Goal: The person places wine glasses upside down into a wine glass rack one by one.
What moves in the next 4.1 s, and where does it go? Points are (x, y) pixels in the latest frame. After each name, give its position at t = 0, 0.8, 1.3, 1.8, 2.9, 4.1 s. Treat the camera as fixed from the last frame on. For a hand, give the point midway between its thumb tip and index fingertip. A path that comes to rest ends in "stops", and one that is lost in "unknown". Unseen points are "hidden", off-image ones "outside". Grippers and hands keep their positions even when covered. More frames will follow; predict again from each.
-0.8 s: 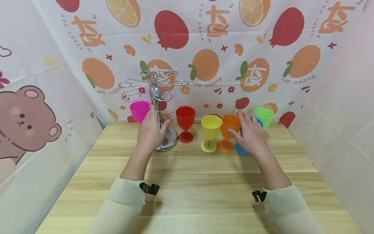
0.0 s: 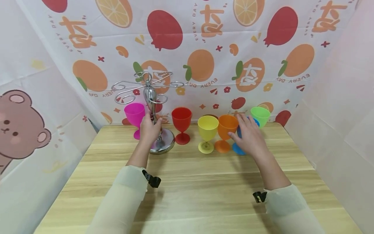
chrome wine glass rack: (153, 110) (153, 110) (155, 114) (161, 120) (179, 125) (178, 124)
left hand: (147, 115) (147, 120) (148, 123) (154, 130) (175, 135) (175, 135)

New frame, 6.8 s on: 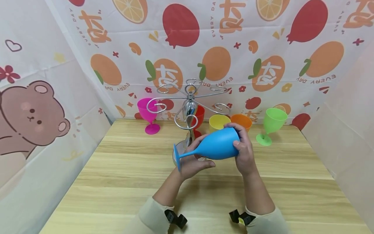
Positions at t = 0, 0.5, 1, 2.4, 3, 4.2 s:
blue plastic wine glass: (212, 146) (209, 147) (205, 148) (206, 135) (201, 131) (193, 133)
left hand: (204, 147) (202, 146) (196, 146) (184, 137) (185, 133) (178, 133)
right hand: (221, 132) (219, 133) (217, 139) (203, 144) (199, 140) (193, 143)

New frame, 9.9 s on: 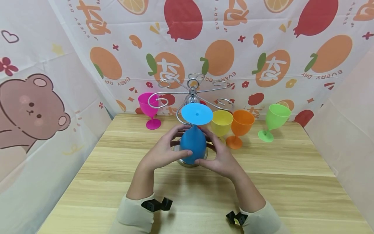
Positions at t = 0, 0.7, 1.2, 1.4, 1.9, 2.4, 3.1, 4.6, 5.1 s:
chrome wine glass rack: (192, 118) (192, 118) (192, 118) (192, 118) (192, 118) (192, 118) (192, 119) (193, 124) (192, 125)
blue plastic wine glass: (193, 136) (193, 137) (193, 137) (193, 137) (193, 137) (193, 138) (194, 138) (218, 126) (217, 124)

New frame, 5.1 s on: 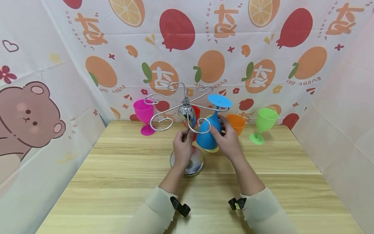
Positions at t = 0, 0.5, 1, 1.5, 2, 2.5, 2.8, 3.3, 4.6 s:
orange plastic wine glass: (236, 125) (236, 125) (236, 125) (236, 125) (236, 125) (236, 125) (231, 135) (233, 136) (254, 167)
left hand: (182, 130) (182, 133) (181, 134) (180, 137) (179, 138) (179, 138) (179, 138) (179, 139) (174, 134)
right hand: (204, 120) (208, 121) (215, 123) (217, 115) (212, 114) (213, 115) (215, 117) (221, 117) (240, 143)

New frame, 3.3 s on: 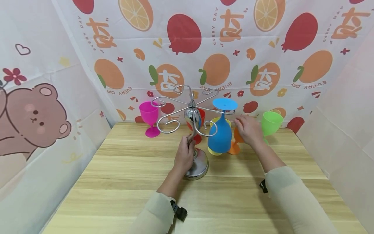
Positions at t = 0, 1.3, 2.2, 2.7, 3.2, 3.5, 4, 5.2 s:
orange plastic wine glass: (240, 135) (263, 163) (247, 158) (237, 155) (230, 154) (231, 154) (230, 153) (235, 143)
left hand: (184, 140) (179, 135) (194, 148) (213, 154) (215, 155) (213, 155) (206, 156) (198, 147)
right hand: (225, 119) (245, 144) (239, 141) (231, 143) (225, 145) (224, 146) (219, 148) (213, 146)

